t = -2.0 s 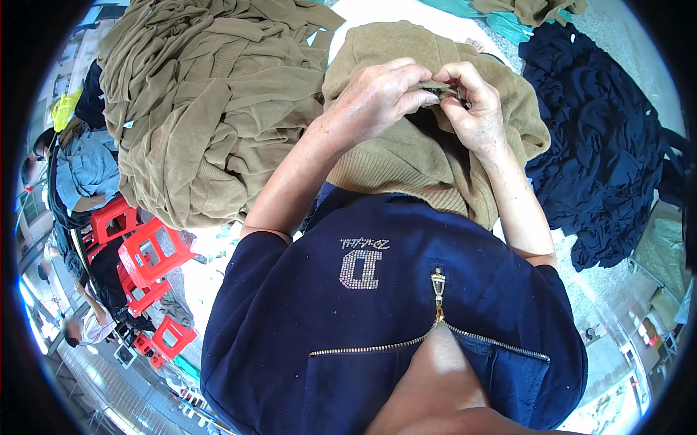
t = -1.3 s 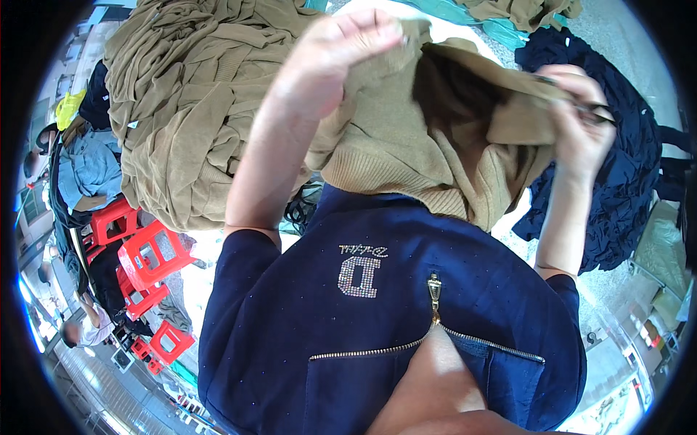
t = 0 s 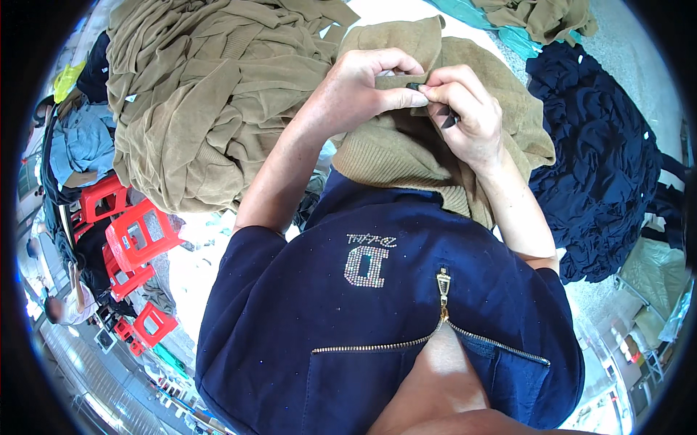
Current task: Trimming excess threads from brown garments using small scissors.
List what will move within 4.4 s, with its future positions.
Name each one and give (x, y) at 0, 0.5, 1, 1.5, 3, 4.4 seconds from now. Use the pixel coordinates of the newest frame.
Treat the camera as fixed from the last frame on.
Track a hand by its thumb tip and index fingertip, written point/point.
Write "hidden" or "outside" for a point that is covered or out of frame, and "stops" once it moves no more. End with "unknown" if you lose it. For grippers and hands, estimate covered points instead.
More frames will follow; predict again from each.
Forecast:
small dark thread scissors: (448, 117) (459, 93) (464, 96) (519, 132) (461, 112) (478, 167)
left hand: (418, 99)/(419, 74) (419, 94)/(419, 74) (429, 80)/(423, 72) (353, 97)/(354, 97) (427, 116)/(412, 100) (441, 96)/(449, 98)
right hand: (434, 103)/(432, 92) (433, 94)/(438, 88) (452, 94)/(455, 82) (502, 128)/(500, 114) (443, 108)/(444, 99) (470, 131)/(469, 121)

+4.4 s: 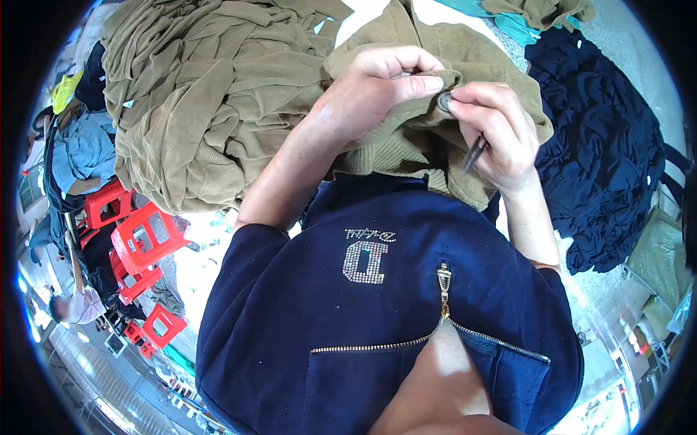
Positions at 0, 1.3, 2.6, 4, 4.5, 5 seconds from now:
small dark thread scissors: (475, 152) (469, 106) (477, 157) (450, 131) (452, 135) (472, 127)
brown knit cardigan: (430, 122) (436, 115) (438, 104) (439, 84) (435, 102) (439, 97)
left hand: (432, 80)/(441, 82) (431, 100)/(426, 96) (441, 141)/(444, 112) (416, 128)/(423, 117) (417, 136)/(413, 112) (435, 139)/(410, 131)
right hand: (465, 115)/(463, 104) (450, 98)/(455, 91) (447, 133)/(452, 128) (427, 128)/(430, 107) (432, 132)/(440, 126) (441, 123)/(445, 120)

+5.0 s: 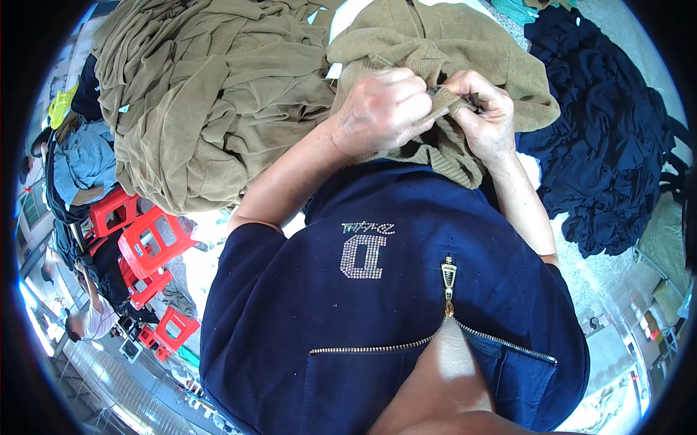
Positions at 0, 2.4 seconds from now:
brown knit cardigan: (439, 76) outside
left hand: (437, 118)/(410, 110) (247, 100)/(226, 101)
right hand: (443, 101)/(446, 98) outside

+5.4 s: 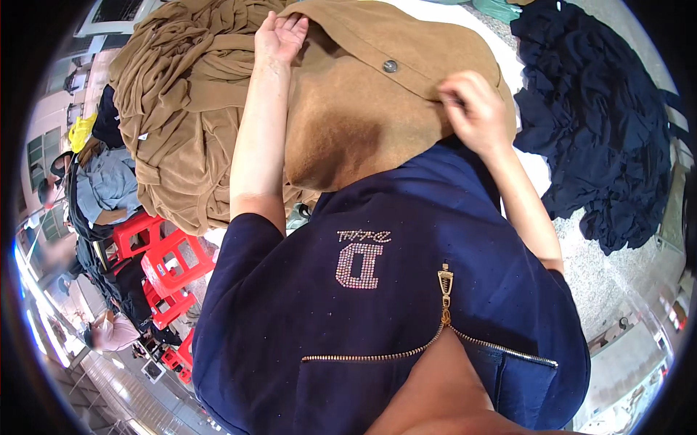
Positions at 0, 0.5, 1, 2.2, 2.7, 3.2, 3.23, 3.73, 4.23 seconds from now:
small dark thread scissors: hidden hidden hidden hidden hidden hidden hidden (373, 92) (409, 47)
brown knit cardigan: (381, 98) (396, 106) (424, 99) (391, 98) (474, 106) (416, 101) (420, 104) (406, 118) (403, 110)
left hand: (272, 12)/(291, 9) (318, 112)/(334, 108) (342, 86)/(348, 81) (159, 87)/(147, 93) (311, 119)/(309, 95) outside (356, 5)/(349, 7) (333, 65)/(338, 53) (325, 79)/(327, 81)
right hand: (451, 97)/(451, 90) (432, 49)/(431, 40) (611, 106)/(603, 97) unknown

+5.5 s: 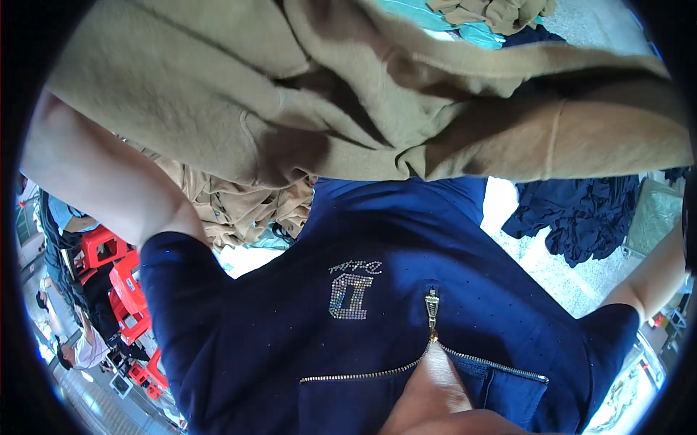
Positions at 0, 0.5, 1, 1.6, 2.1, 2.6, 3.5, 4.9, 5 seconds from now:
small dark thread scissors: hidden hidden (408, 165) (413, 126) (413, 114) (413, 104) hidden (459, 141) (465, 139)
brown knit cardigan: hidden (410, 121) (421, 99) (420, 100) (415, 99) (431, 105) (462, 120) (399, 113) (395, 114)

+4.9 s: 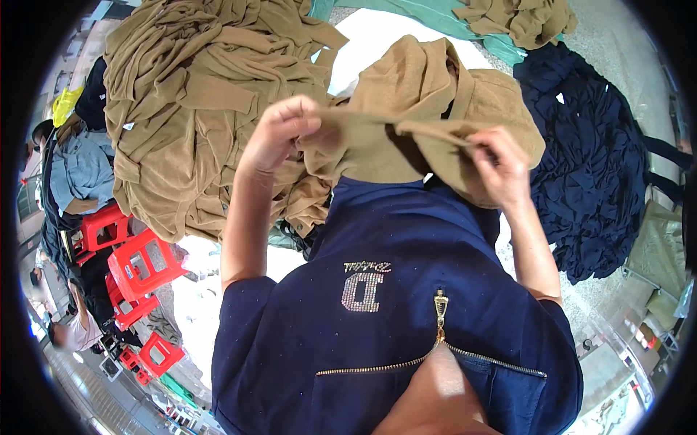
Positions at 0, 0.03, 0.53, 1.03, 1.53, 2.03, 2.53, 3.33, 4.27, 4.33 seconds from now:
small dark thread scissors: (487, 153) (493, 152) (426, 192) (440, 171) (447, 134) (456, 133) (484, 144) (477, 189) (449, 147) (449, 153)
brown knit cardigan: (430, 120) (428, 121) (438, 111) (437, 112) (437, 110) (439, 108) (431, 122) (439, 115) (450, 113) (450, 113)
left hand: (322, 126)/(320, 127) (324, 121)/(322, 121) (409, 115)/(409, 116) (414, 137)/(413, 123) (410, 140)/(400, 120) (415, 134)/(402, 128) (328, 133)/(325, 129) (404, 114)/(405, 115) (414, 144)/(399, 123) (413, 147)/(397, 129)
right hand: (476, 154)/(473, 143) (482, 149)/(479, 138) (420, 164)/(411, 152) (425, 151)/(425, 140) (424, 135)/(425, 126) (432, 130)/(438, 128) (475, 145)/(470, 135) (454, 144)/(458, 132) (428, 144)/(431, 137) (428, 145)/(432, 139)

